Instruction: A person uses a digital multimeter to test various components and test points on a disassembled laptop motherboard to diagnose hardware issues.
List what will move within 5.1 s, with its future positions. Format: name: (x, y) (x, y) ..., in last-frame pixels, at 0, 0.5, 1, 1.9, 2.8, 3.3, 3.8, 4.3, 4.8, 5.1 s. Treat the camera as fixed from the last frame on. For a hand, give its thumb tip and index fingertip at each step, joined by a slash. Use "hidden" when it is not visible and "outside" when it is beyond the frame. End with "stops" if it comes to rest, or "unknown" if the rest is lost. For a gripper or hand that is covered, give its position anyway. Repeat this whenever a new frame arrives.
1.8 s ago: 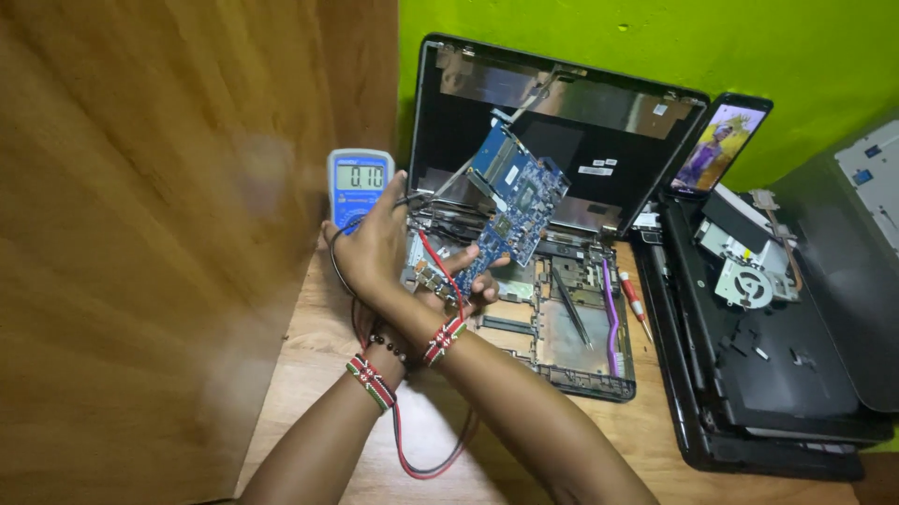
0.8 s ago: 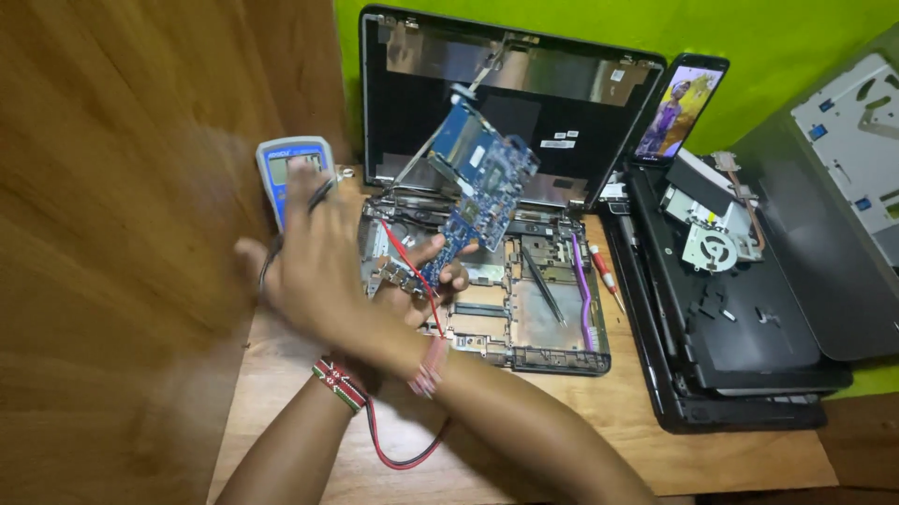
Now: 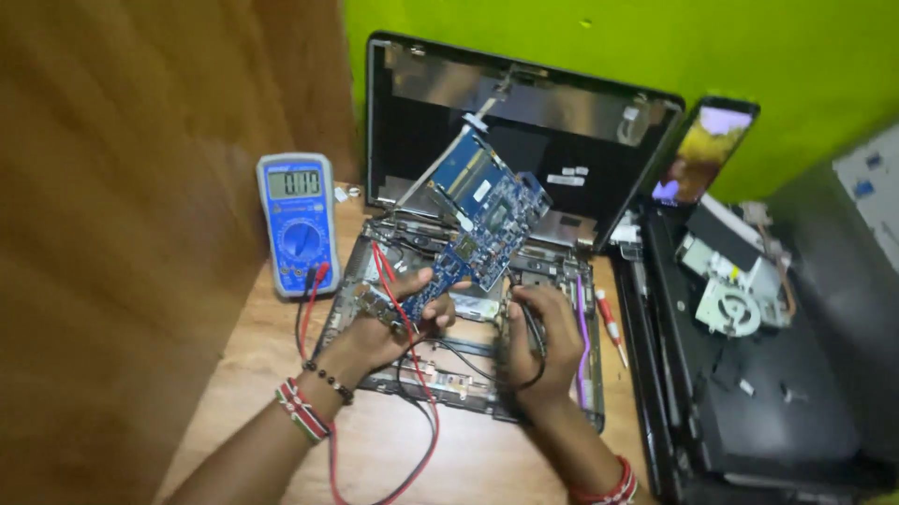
black test probe with lead: (521, 304) (517, 304) (514, 299) (505, 310) (495, 299) stops
right hand: (512, 303)/(513, 293) (504, 306)/(511, 293) (507, 305)/(513, 295) (505, 312)/(510, 315) (497, 309)/(500, 306) stops

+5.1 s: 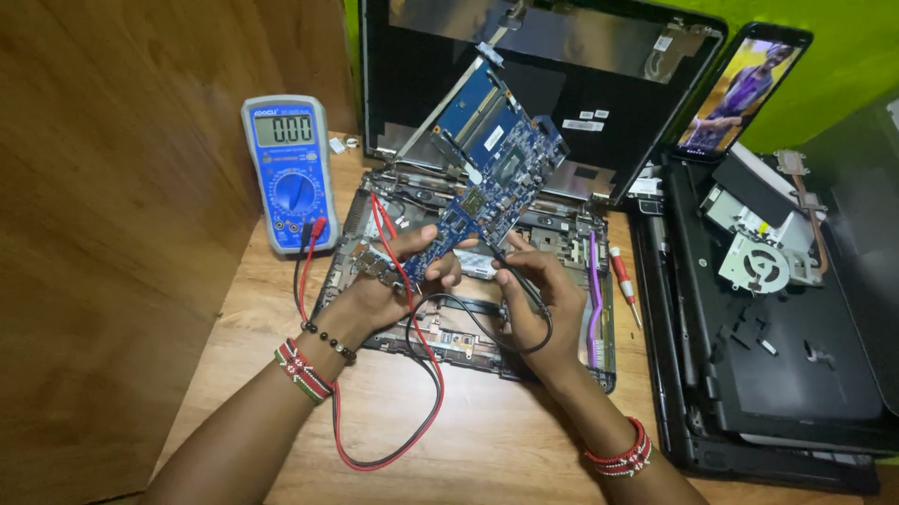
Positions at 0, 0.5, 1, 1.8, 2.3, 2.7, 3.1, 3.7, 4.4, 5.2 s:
black test probe with lead: (500, 258) (500, 257) (502, 258) (524, 267) (539, 246) (541, 245) (542, 241) (556, 239) (554, 242) (549, 243)
right hand: (502, 267)/(506, 262) (501, 268)/(506, 260) (502, 267)/(506, 257) (521, 268)/(524, 265) (543, 258)/(541, 240) (550, 259)/(544, 239) (546, 257)/(547, 238) (556, 258)/(557, 230) (556, 256)/(556, 245) (553, 255)/(555, 242)

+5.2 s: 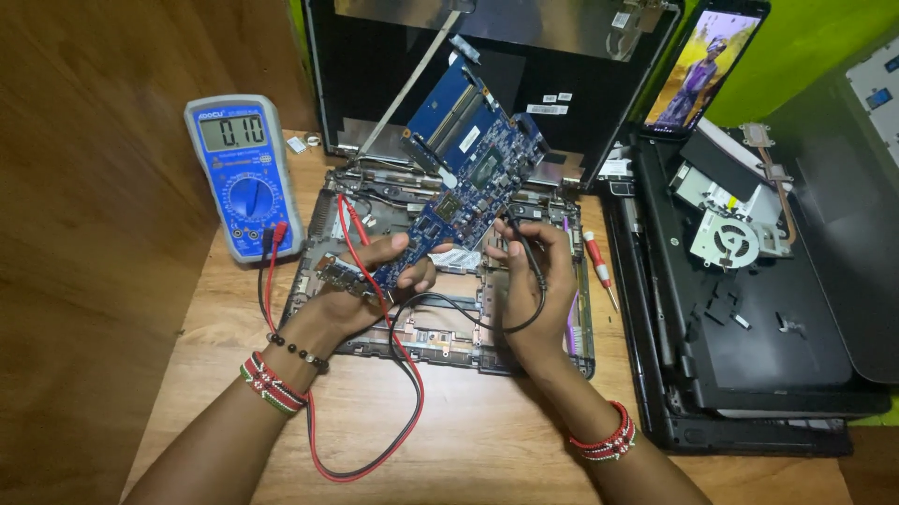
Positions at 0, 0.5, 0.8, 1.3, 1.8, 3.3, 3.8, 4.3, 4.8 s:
black test probe with lead: (517, 233) (515, 231) (513, 235) (508, 244) (506, 248) (501, 254) stops
right hand: (521, 245)/(523, 231) (517, 245)/(518, 229) (512, 243)/(510, 222) (495, 251)/(500, 218) stops

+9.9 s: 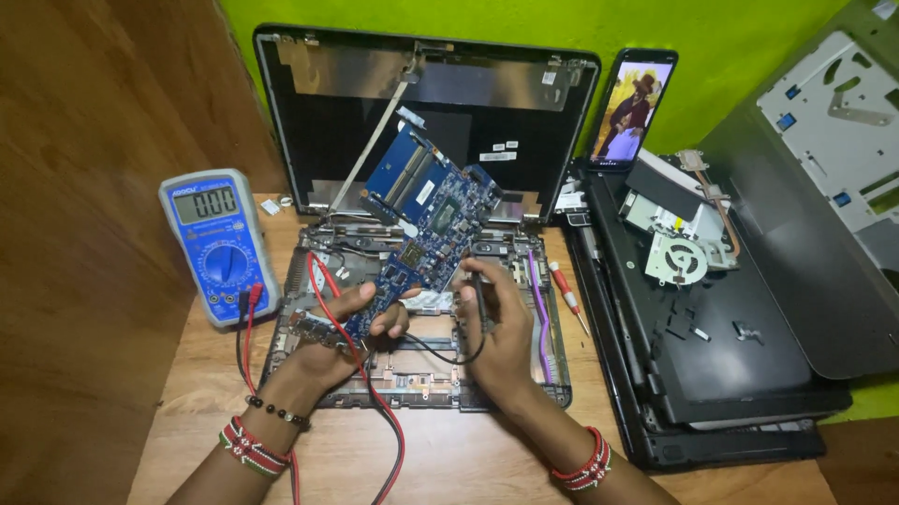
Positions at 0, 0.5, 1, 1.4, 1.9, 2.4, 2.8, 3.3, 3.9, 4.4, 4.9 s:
black test probe with lead: (476, 285) (492, 271) (492, 261) stops
left hand: (368, 287)/(410, 294) (366, 288)/(411, 293) (370, 289)/(413, 297) (371, 289)/(408, 305) (374, 289)/(405, 309) (376, 288)/(416, 300) (374, 288)/(419, 297) (375, 286)/(416, 302) (375, 286)/(415, 304) (375, 283)/(403, 311) (375, 285)/(410, 302)
right hand: (470, 290)/(465, 265) (492, 280)/(495, 267) (494, 281)/(495, 261) stops

